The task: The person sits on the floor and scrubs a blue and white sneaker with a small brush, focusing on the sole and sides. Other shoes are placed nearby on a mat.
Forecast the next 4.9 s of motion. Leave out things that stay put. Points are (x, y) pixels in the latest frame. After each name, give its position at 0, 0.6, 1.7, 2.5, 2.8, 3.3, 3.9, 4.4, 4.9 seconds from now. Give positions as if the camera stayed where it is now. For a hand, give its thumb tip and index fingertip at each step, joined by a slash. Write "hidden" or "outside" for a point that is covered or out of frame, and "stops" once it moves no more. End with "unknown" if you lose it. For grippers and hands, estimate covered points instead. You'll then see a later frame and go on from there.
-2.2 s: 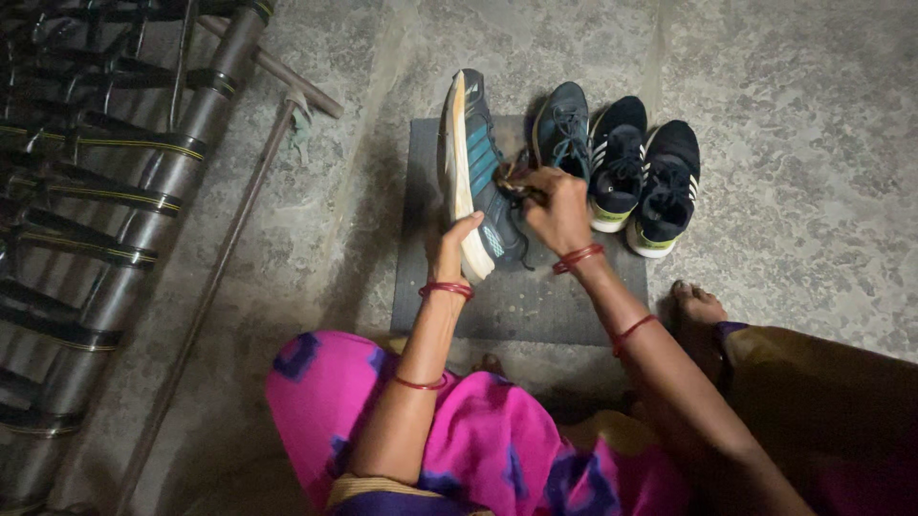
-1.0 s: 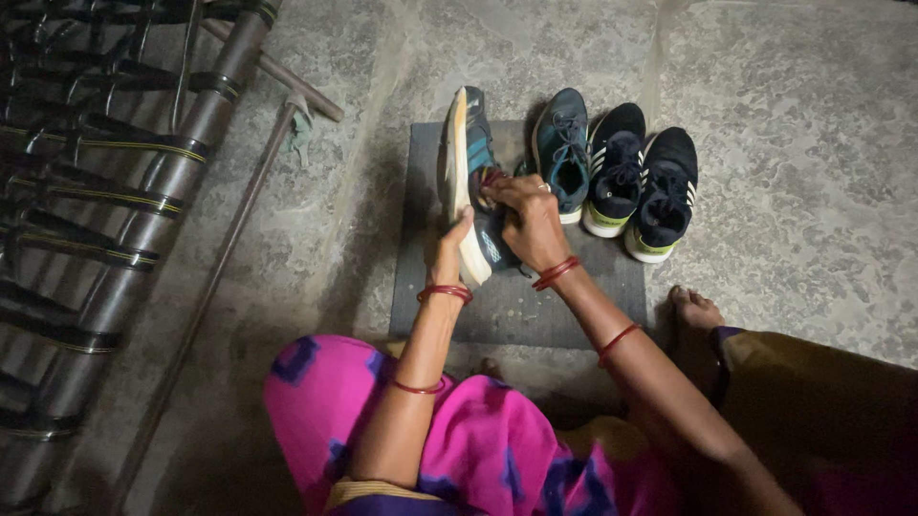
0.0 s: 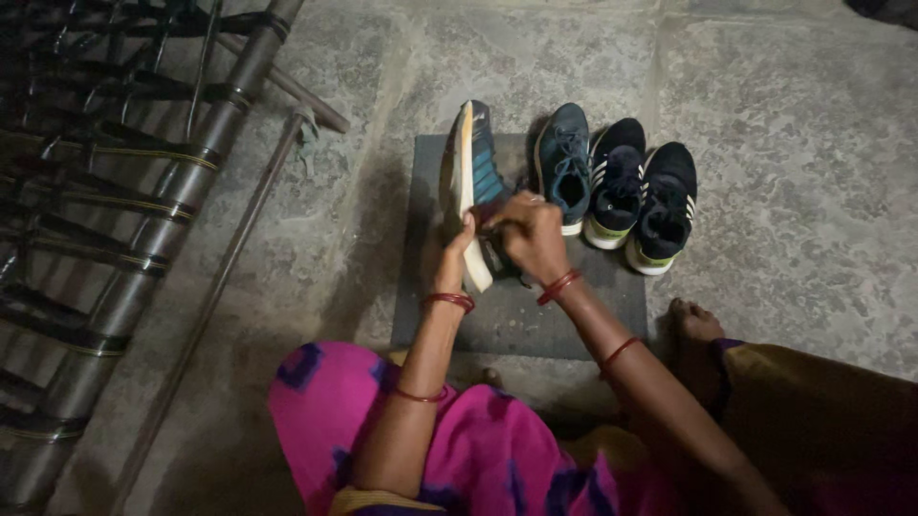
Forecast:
blue-grey sneaker with white sole: (476, 192) (477, 190) (482, 212) (506, 221) (518, 224) (512, 226) (509, 227) (511, 231) (502, 225)
small dark patterned scrubbing rag: (493, 214) (481, 205) (500, 203) (527, 175) (565, 147) (532, 177) (525, 187) (536, 165) (518, 173)
left hand: (468, 217)/(473, 213) (474, 221)/(476, 217) (489, 249)/(466, 228) (502, 263)/(481, 234) (507, 264)/(469, 232) (501, 261)/(478, 233) (501, 263)/(475, 239) (506, 260)/(456, 241) (500, 252)/(497, 249)
right hand: (513, 223)/(491, 219) (513, 229)/(476, 211) (528, 225)/(502, 206) (547, 212)/(521, 185) (579, 185)/(566, 144) (555, 200)/(537, 177) (552, 213)/(527, 192) (552, 215)/(526, 173) (552, 208)/(523, 171)

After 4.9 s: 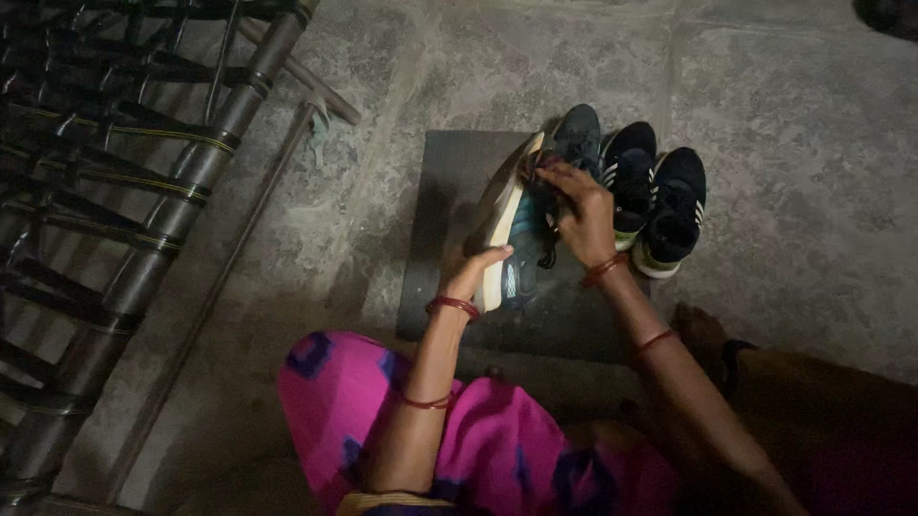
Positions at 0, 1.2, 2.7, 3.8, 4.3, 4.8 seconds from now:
blue-grey sneaker with white sole: (515, 221) (508, 221) (507, 219) (507, 208) (504, 224) (501, 207)
small dark patterned scrubbing rag: (536, 169) (525, 179) (519, 193) (497, 221) (504, 205) (501, 224)
left hand: (512, 248)/(508, 244) (508, 249)/(489, 232) (506, 243)/(494, 235) (491, 227)/(501, 223) (492, 235)/(495, 231) (481, 224)/(493, 230)
right hand: (568, 206)/(542, 167) (534, 215)/(519, 198) (533, 220)/(512, 198) (524, 237)/(495, 235) (527, 228)/(501, 216) (535, 226)/(506, 226)

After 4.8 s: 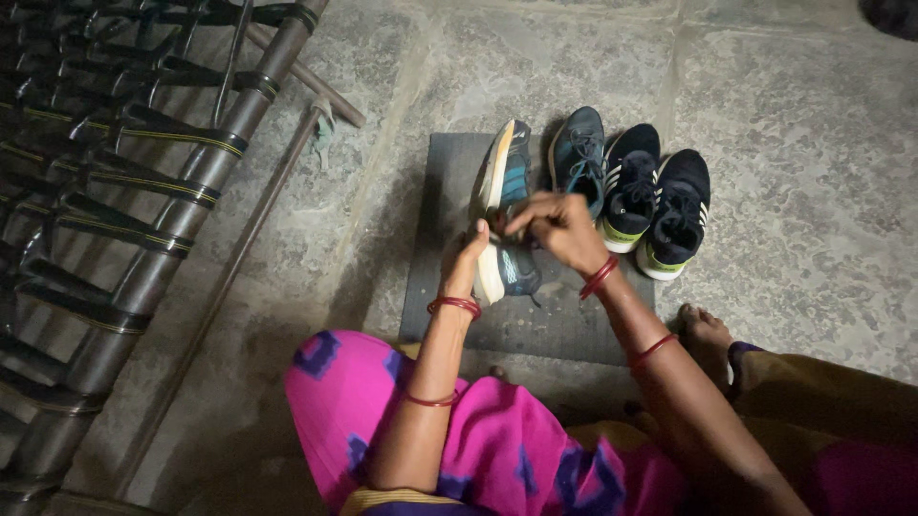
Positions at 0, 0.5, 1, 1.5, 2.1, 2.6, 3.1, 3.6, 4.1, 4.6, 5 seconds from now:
blue-grey sneaker with white sole: (503, 206) (505, 212) (508, 209) (505, 209) (506, 208) (496, 207) (487, 205) stops
small dark patterned scrubbing rag: (503, 224) (501, 207) (526, 190) (506, 215) (531, 198) (520, 193) (494, 218) (518, 197) (526, 194) (502, 218) (524, 193)
right hand: (538, 225)/(509, 225) (516, 234)/(492, 225) (559, 205)/(529, 196) (517, 232)/(501, 229) (544, 222)/(522, 198) (541, 216)/(516, 192) (502, 243)/(486, 233) (535, 228)/(510, 200) (549, 216)/(524, 191) (515, 241)/(496, 233) (544, 214)/(517, 191)

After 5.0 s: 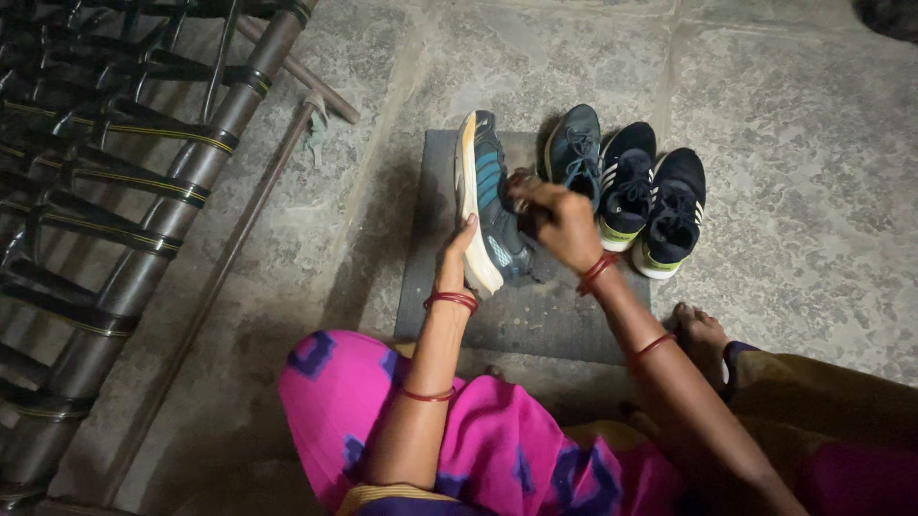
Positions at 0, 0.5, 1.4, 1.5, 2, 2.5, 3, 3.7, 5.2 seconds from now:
blue-grey sneaker with white sole: (485, 204) (476, 202) (480, 196) (475, 197) (493, 198) (503, 197) (492, 196) (493, 198) (507, 198)
small dark patterned scrubbing rag: (521, 191) (501, 211) (499, 208) (494, 209) (510, 215) (516, 216) (514, 218) (566, 195) (558, 186)
left hand: (471, 219)/(484, 216) (461, 216)/(476, 212) (477, 217)/(485, 216) (472, 216)/(484, 215) (482, 219)/(492, 218) (495, 222)/(496, 212) (484, 218)/(493, 215) (479, 215)/(486, 215) (501, 224)/(494, 218)
right hand: (541, 212)/(513, 189) (532, 215)/(512, 215) (524, 222)/(506, 201) (511, 235)/(498, 207) (513, 208)/(532, 212) (508, 207)/(558, 169) (496, 239)/(529, 215) (546, 212)/(550, 190) (555, 187)/(550, 170)

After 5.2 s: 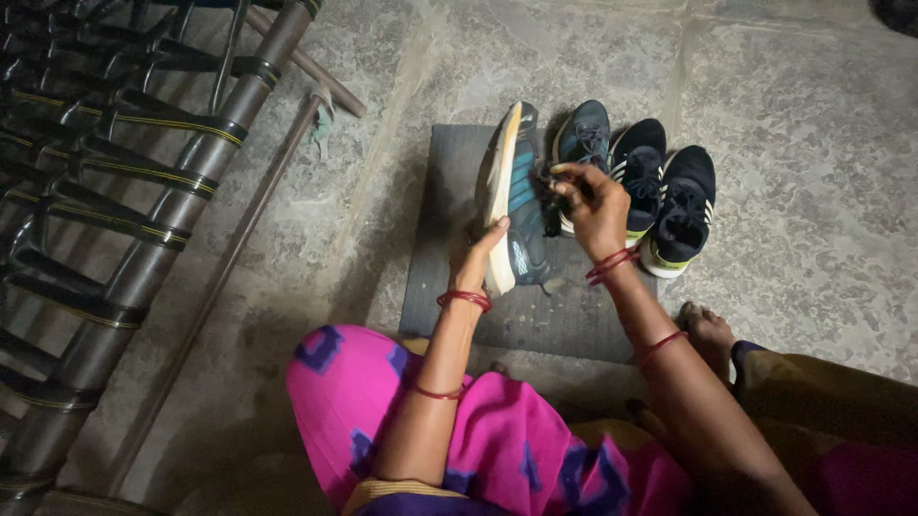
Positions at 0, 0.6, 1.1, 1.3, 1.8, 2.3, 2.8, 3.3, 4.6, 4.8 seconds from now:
blue-grey sneaker with white sole: (514, 196) (508, 191) (515, 192) (510, 194) (506, 194) (548, 218) (543, 215) (554, 219) (557, 219) (544, 212)
small dark patterned scrubbing rag: (565, 185) (536, 214) (529, 218) (537, 211) (529, 219) (615, 150) (569, 177) (631, 132) (636, 141) (607, 164)
left hand: (507, 222)/(500, 217) (506, 227)/(496, 212) (520, 246)/(470, 204) (515, 243)/(461, 208) (511, 244)/(456, 205) (524, 267)/(501, 208) (520, 263)/(502, 210) (517, 269)/(504, 209) (521, 271)/(512, 211) (513, 264)/(504, 207)
right hand: (562, 187)/(558, 169) (540, 208)/(524, 198) (544, 214)/(523, 207) (542, 208)/(526, 202) (530, 224)/(513, 212) (621, 156)/(619, 132) (584, 185)/(565, 160) (637, 150)/(643, 129) (639, 158)/(644, 137) (600, 169)/(604, 152)

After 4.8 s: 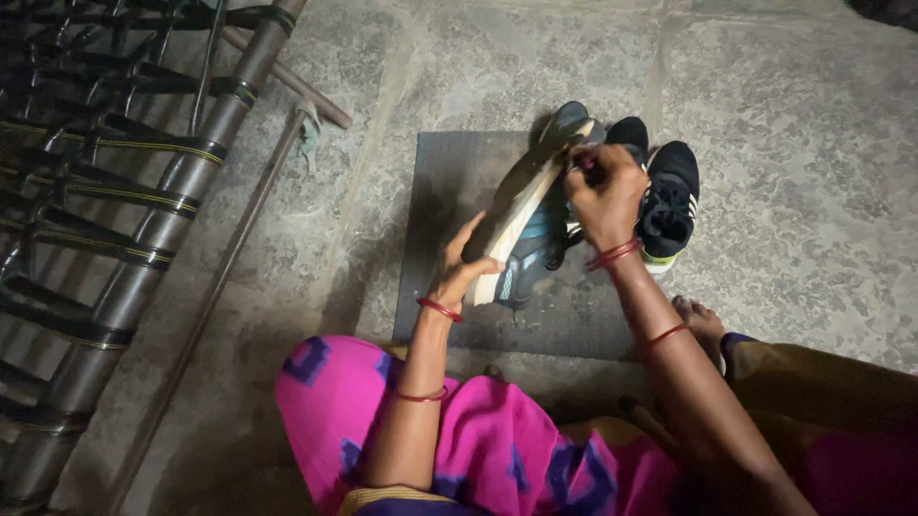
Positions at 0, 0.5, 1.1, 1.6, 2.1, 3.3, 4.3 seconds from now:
blue-grey sneaker with white sole: (528, 215) (528, 196) (535, 193) (527, 200) (498, 238) stops
small dark patterned scrubbing rag: (587, 165) (612, 147) (607, 152) (559, 180) (518, 197) (502, 187) (506, 207)
left hand: (499, 267)/(489, 212) (488, 261)/(476, 209) (509, 285)/(477, 207) (528, 275)/(447, 186) (518, 254)/(436, 184) (520, 252)/(450, 181) (506, 246)/(437, 180)
right hand: (580, 170)/(583, 153) (609, 158)/(608, 148) (563, 165)/(579, 139) (512, 218)/(551, 172) (497, 224)/(507, 198) (512, 216)/(504, 197) (512, 236)/(498, 217)

